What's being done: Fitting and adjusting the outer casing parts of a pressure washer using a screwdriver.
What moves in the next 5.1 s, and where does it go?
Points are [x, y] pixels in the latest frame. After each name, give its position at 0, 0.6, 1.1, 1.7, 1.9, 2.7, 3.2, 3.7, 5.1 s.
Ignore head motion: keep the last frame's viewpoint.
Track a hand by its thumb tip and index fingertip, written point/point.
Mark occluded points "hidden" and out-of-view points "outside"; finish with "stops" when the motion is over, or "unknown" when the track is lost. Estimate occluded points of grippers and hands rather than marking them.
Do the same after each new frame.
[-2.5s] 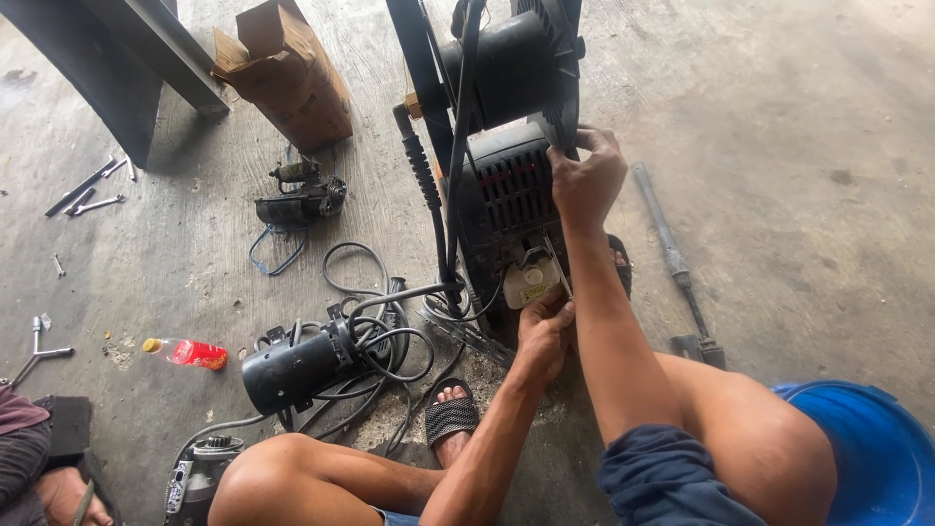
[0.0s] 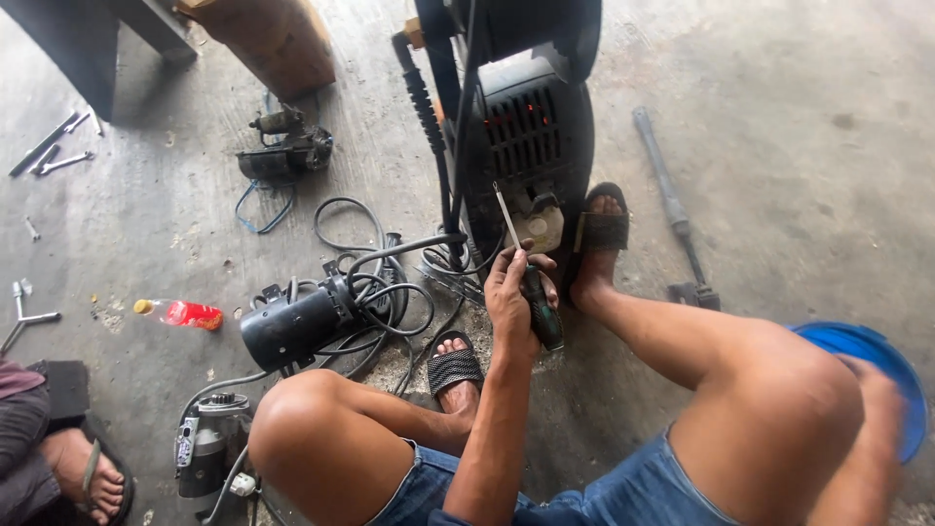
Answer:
screwdriver with black and green handle: [527, 272] [521, 266] [511, 260] [501, 231] [501, 234] [499, 232] [497, 231] [489, 230] [498, 231]
left hand: [517, 254]/[526, 243] [508, 245]/[517, 235] [495, 232]/[507, 223] [426, 227]/[438, 221] [333, 142]/[349, 134] [445, 123]/[461, 104] [446, 119]/[461, 100] [447, 114]/[461, 98] [442, 102]/[447, 88]
right hand: [847, 383]/[861, 360] [567, 354]/[572, 317] [538, 319]/[535, 292] [538, 259]/[517, 265] [531, 243]/[509, 261] [519, 231]/[498, 236] [506, 232]/[493, 229] [483, 246]/[492, 210] [521, 231]/[490, 233]

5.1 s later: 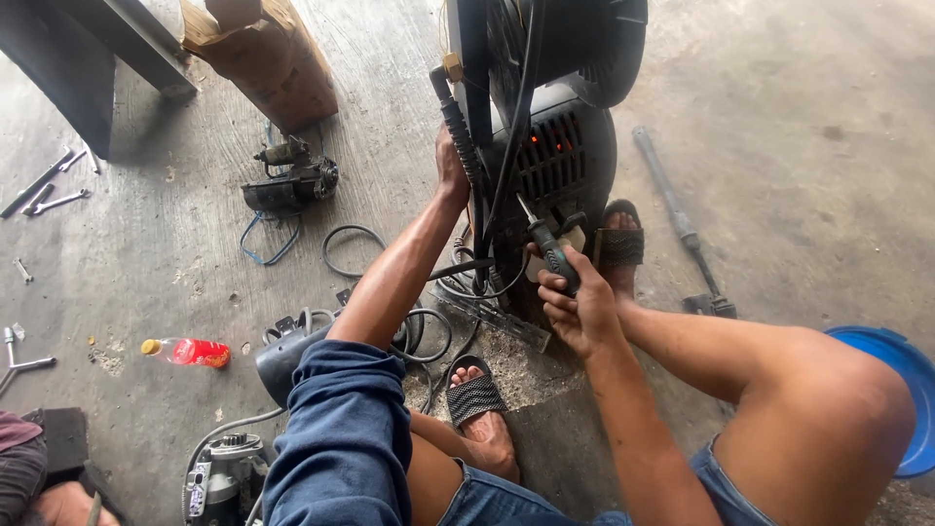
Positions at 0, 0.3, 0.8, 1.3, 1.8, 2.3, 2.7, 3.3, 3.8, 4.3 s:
left hand: [476, 118]/[477, 105] [464, 116]/[463, 103] [515, 215]/[502, 253] [548, 225]/[547, 245] [558, 231]/[547, 257] [565, 228]/[569, 242] [558, 235]/[554, 245] [563, 237]/[561, 242] [568, 240]/[556, 256] [561, 238]/[558, 252]
right hand: [571, 243]/[536, 246] [538, 259]/[559, 219] [585, 262]/[546, 268] [542, 281]/[567, 250] [552, 287]/[568, 261] [584, 269]/[559, 277] [560, 280]/[575, 251] [566, 280]/[591, 249] [555, 285]/[581, 253] [558, 287]/[575, 258]

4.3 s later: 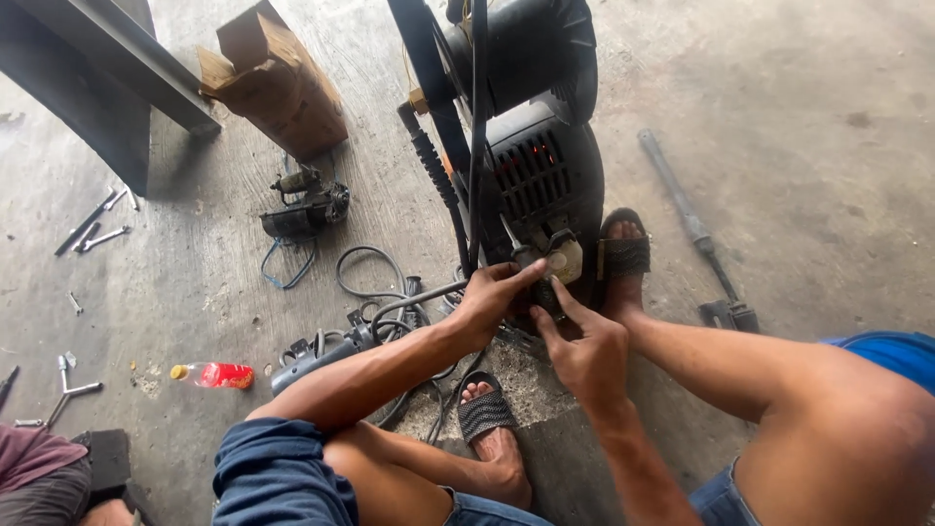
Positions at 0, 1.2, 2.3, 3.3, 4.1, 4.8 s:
left hand: [535, 261]/[537, 274] [531, 259]/[531, 262] [534, 269]/[516, 254] [526, 270]/[515, 253] [528, 262]/[521, 260] [527, 260]/[517, 251]
right hand: [533, 313]/[550, 281] [520, 313]/[543, 265] [524, 318]/[558, 282] [531, 306]/[572, 274] [522, 309]/[541, 283] [543, 311]/[556, 276]

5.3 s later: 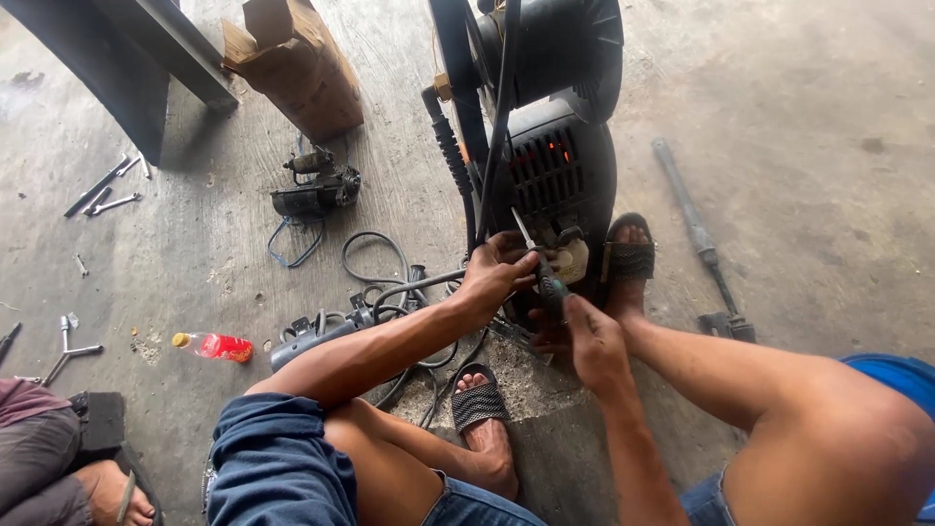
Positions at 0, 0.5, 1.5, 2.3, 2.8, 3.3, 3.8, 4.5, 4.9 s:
right hand: [566, 301]/[559, 285] [556, 292]/[563, 264] [537, 306]/[555, 273] [556, 304]/[575, 276] [545, 302]/[560, 275] [551, 295]/[561, 271] [554, 289]/[551, 268] [544, 295]/[553, 266] [555, 283]/[546, 272]

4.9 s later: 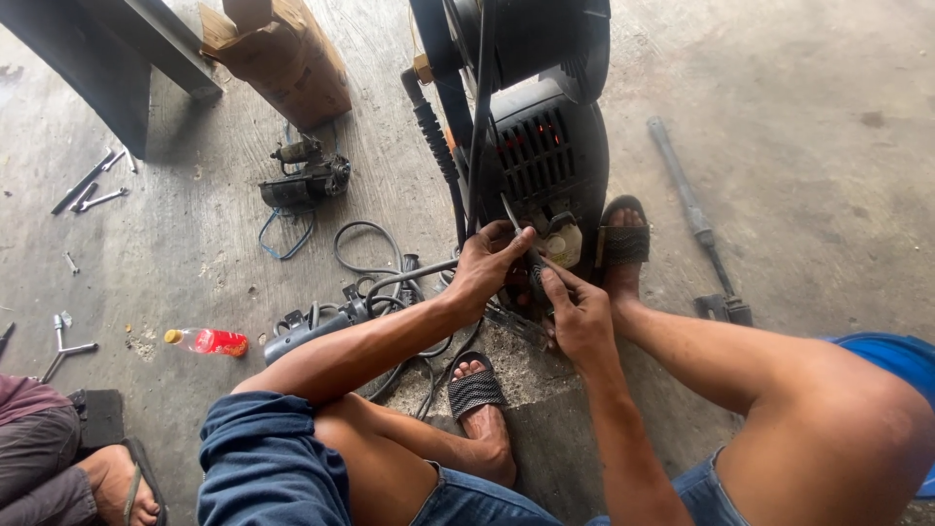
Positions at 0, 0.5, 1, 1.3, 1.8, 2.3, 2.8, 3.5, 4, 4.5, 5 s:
left hand: [529, 231]/[524, 230] [537, 223]/[526, 229] [513, 235]/[518, 223] [543, 243]/[521, 232] [536, 249]/[517, 238] [531, 247]/[520, 236] [524, 254]/[530, 242] [538, 257]/[526, 235] [536, 245]/[520, 234] [535, 246]/[516, 224] [525, 240]/[518, 225]
right hand: [547, 273]/[538, 262] [552, 262]/[540, 258] [560, 284]/[551, 275] [527, 299]/[560, 263] [524, 301]/[562, 269] [541, 301]/[567, 289] [531, 307]/[541, 272] [522, 303]/[556, 262] [522, 301]/[554, 260] [542, 291]/[549, 263] [548, 289]/[548, 263]

